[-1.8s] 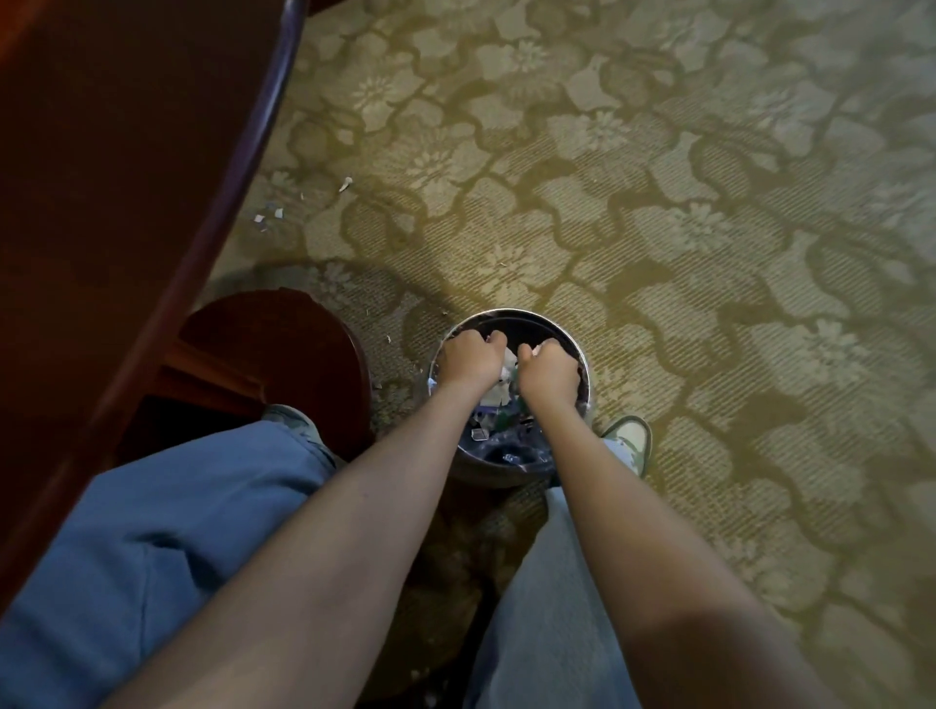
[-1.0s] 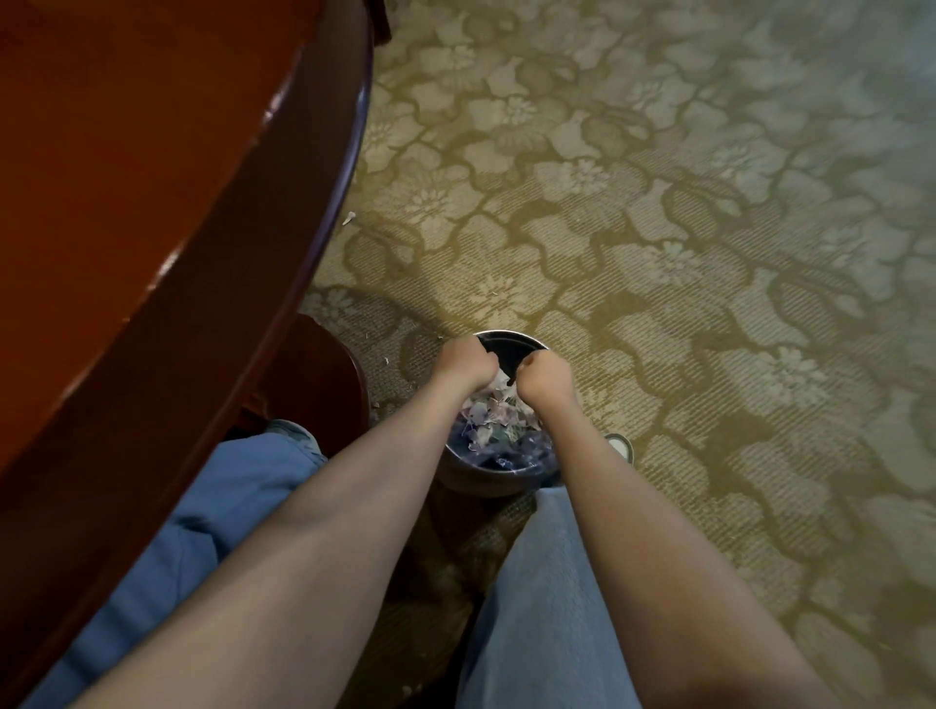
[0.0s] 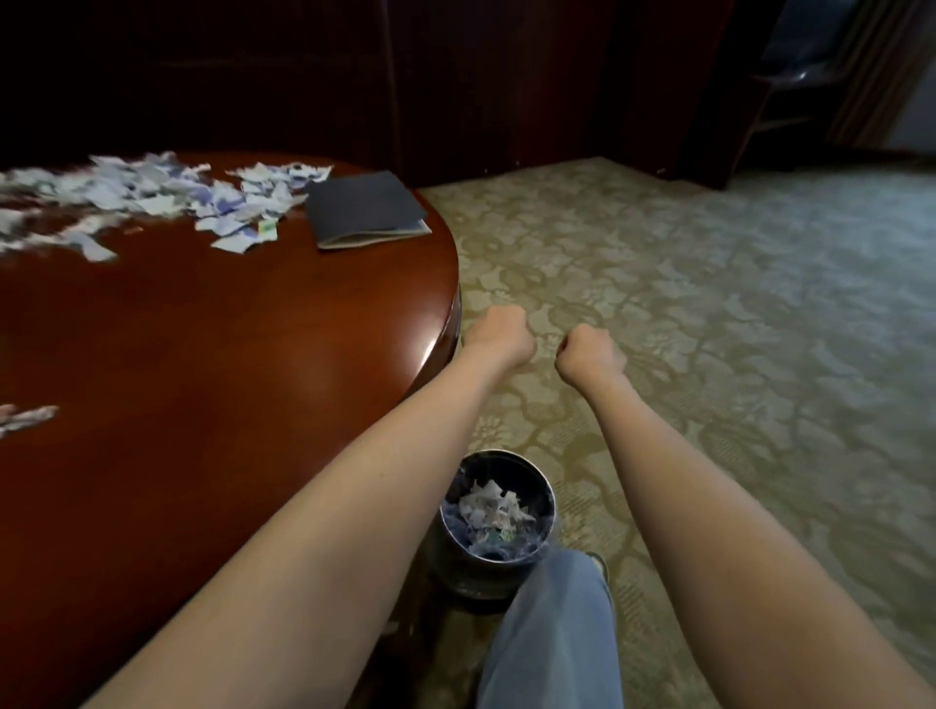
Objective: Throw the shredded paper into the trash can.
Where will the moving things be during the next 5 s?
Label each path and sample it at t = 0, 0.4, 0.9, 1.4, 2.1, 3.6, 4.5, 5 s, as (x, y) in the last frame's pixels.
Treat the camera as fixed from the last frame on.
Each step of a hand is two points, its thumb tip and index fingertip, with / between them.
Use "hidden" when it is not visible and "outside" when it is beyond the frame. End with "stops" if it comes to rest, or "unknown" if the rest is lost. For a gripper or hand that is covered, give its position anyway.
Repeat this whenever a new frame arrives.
handful of shredded paper: (23, 420) (23, 420) (23, 420) (23, 420) outside outside outside (37, 324)
left hand: (516, 335)/(518, 338) (436, 245)/(464, 257) (171, 268)/(208, 281) outside outside outside outside outside
right hand: (573, 350)/(572, 346) (499, 278)/(495, 275) (253, 293)/(259, 292) outside/(5, 349) outside outside outside outside/(9, 336)

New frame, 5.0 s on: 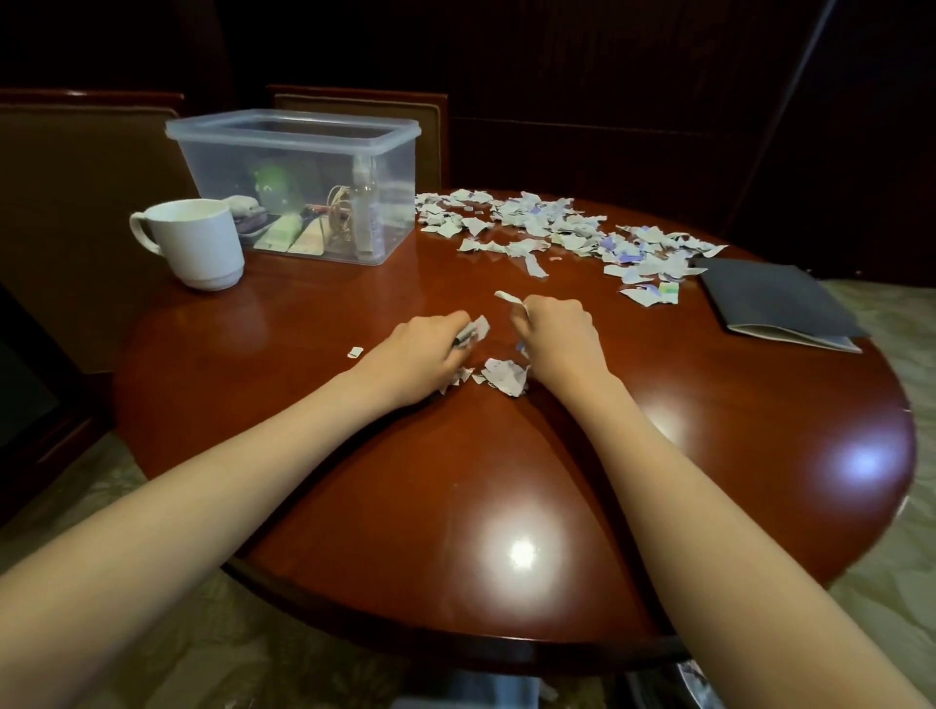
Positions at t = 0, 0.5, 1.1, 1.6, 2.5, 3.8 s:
handful of shredded paper: (465, 335) (507, 297) (681, 311) (882, 377) outside (744, 649)
handful of shredded paper: (518, 319) (583, 322) (750, 339) (934, 408) outside (773, 674)
left hand: (479, 330)/(463, 343) (495, 298)/(495, 309) (667, 305)/(668, 317) (871, 372)/(857, 388) outside (767, 637)/(749, 642)
right hand: (517, 300)/(528, 328) (587, 306)/(593, 338) (760, 325)/(751, 365) outside outside (810, 681)/(819, 694)

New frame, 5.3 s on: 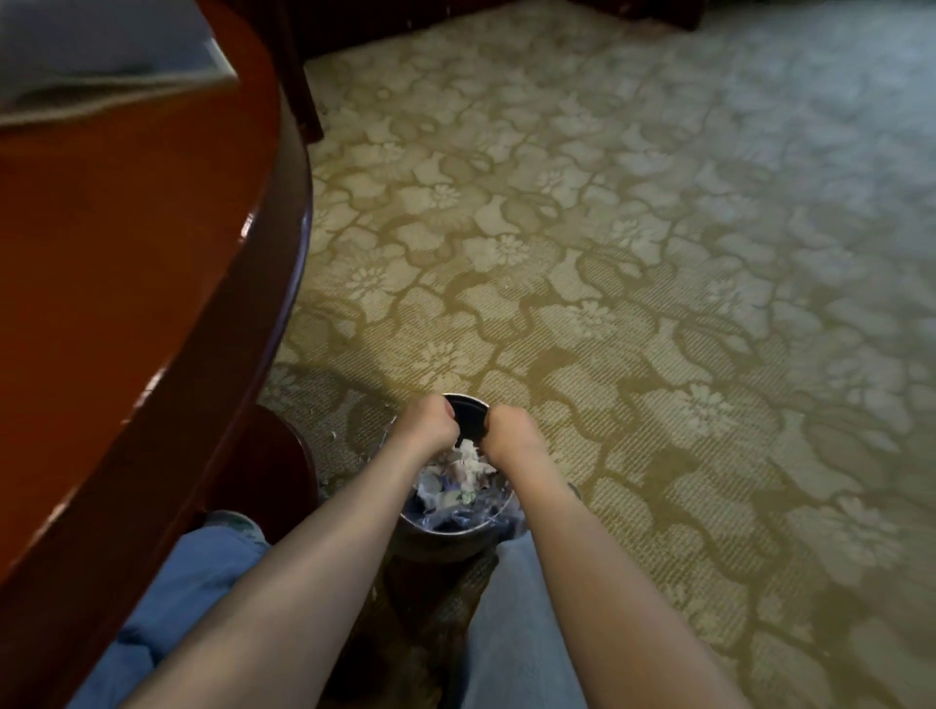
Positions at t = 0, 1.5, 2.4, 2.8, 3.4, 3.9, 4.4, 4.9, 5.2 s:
left hand: (443, 419)/(449, 416) outside outside outside outside outside outside outside outside
right hand: (495, 435)/(491, 431) outside outside outside outside outside outside outside outside

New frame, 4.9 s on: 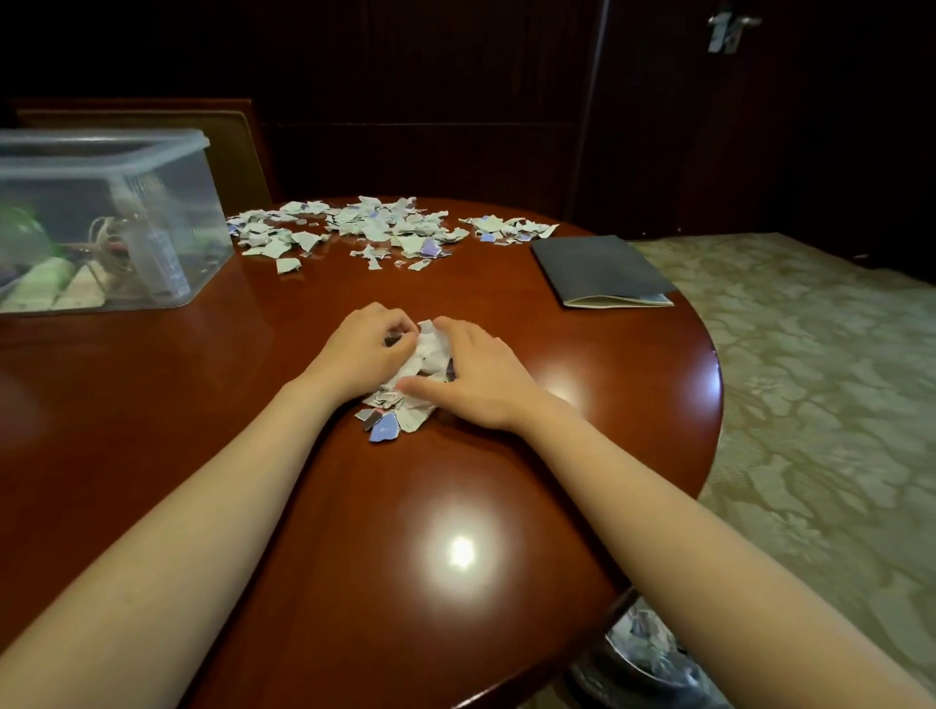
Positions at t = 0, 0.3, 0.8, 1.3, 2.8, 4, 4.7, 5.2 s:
handful of shredded paper: (421, 358) (420, 371) (439, 367) (440, 333) (693, 319) (737, 519) (667, 572) (646, 585)
left hand: (414, 330)/(419, 335) (411, 326)/(414, 340) (433, 336)/(413, 364) (423, 283)/(395, 329) (671, 269)/(665, 314) (729, 494)/(732, 525) (652, 530)/(659, 561) (639, 539)/(624, 560)
right hand: (400, 376)/(428, 318) (411, 373)/(430, 343) (442, 353)/(461, 371) (479, 345)/(488, 348) (738, 315)/(733, 348) (786, 517)/(790, 542) (712, 586)/(724, 603) (687, 579)/(692, 601)

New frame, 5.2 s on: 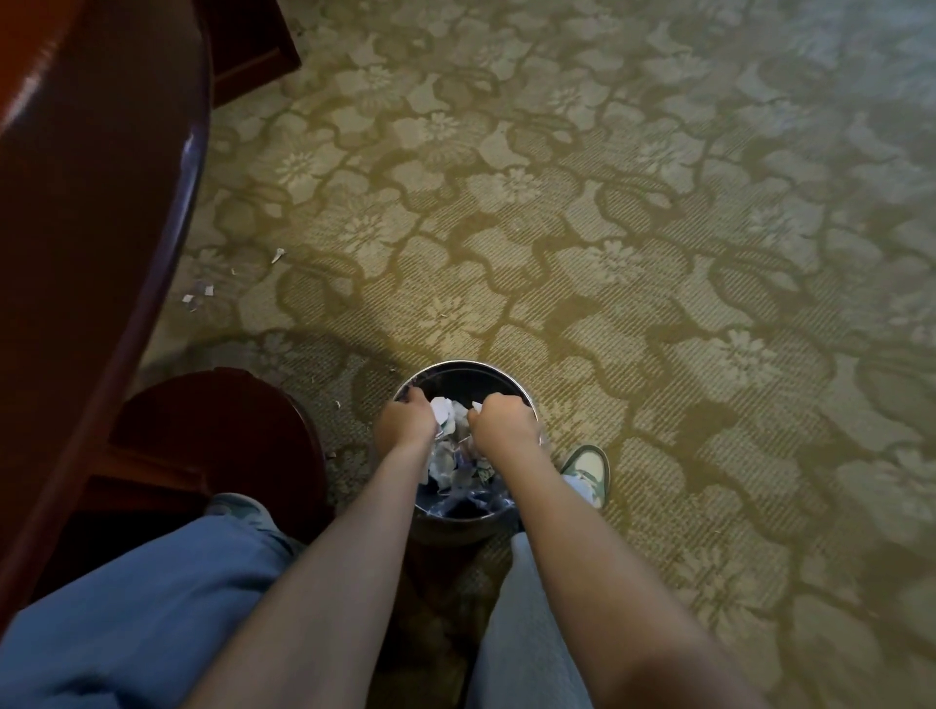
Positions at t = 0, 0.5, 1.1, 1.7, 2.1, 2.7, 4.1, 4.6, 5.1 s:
handful of shredded paper: (452, 417) (451, 426) (461, 446) stops
left hand: (408, 389)/(407, 415) (419, 402)/(431, 414) (435, 389)/(447, 391) (450, 334)/(459, 352) (479, 136)/(481, 171) unknown
right hand: (474, 408)/(487, 426) (466, 403)/(482, 404) (483, 419)/(490, 404) (512, 387)/(512, 376) (565, 290)/(559, 277) outside outside outside outside

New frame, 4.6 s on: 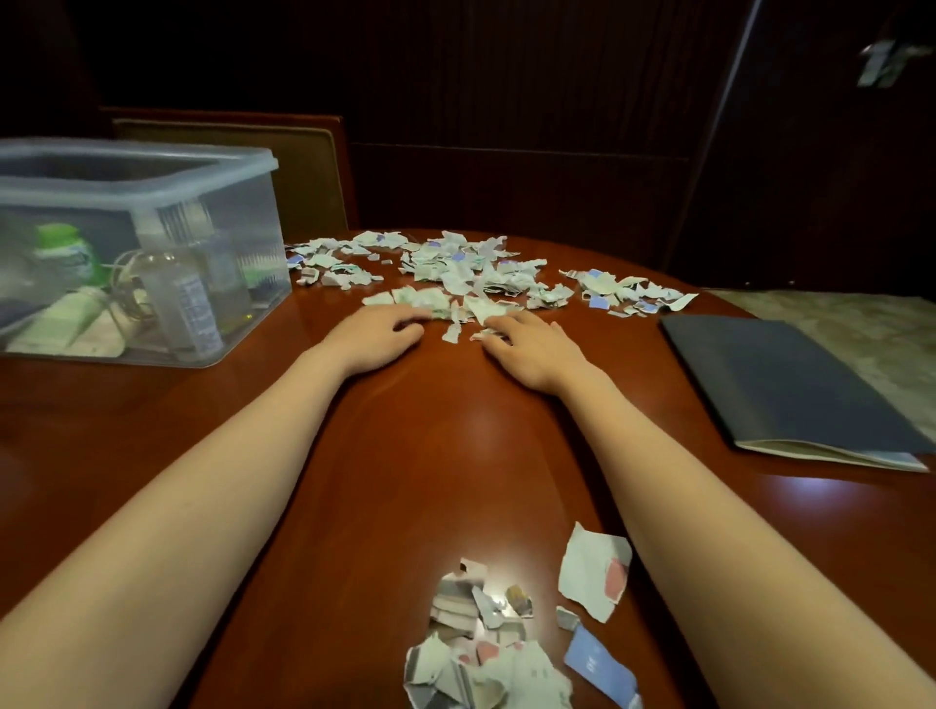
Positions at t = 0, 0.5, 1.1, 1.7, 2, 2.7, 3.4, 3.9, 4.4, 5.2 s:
handful of shredded paper: (446, 308) (470, 379) (511, 582) (504, 568) (505, 589) (629, 576) (675, 550) (785, 525) outside outside
left hand: (423, 324)/(435, 310) (460, 418)/(480, 393) (527, 549)/(502, 533) (495, 539)/(508, 516) (537, 637)/(519, 519) (668, 658)/(615, 541) (614, 490)/(570, 503) (701, 446)/(699, 545) outside outside
right hand: (484, 331)/(484, 316) (501, 415)/(491, 392) (547, 576)/(525, 549) (472, 612)/(518, 523) (527, 590)/(537, 556) (653, 561)/(671, 577) (719, 597)/(739, 625) (810, 570)/(826, 592) outside outside

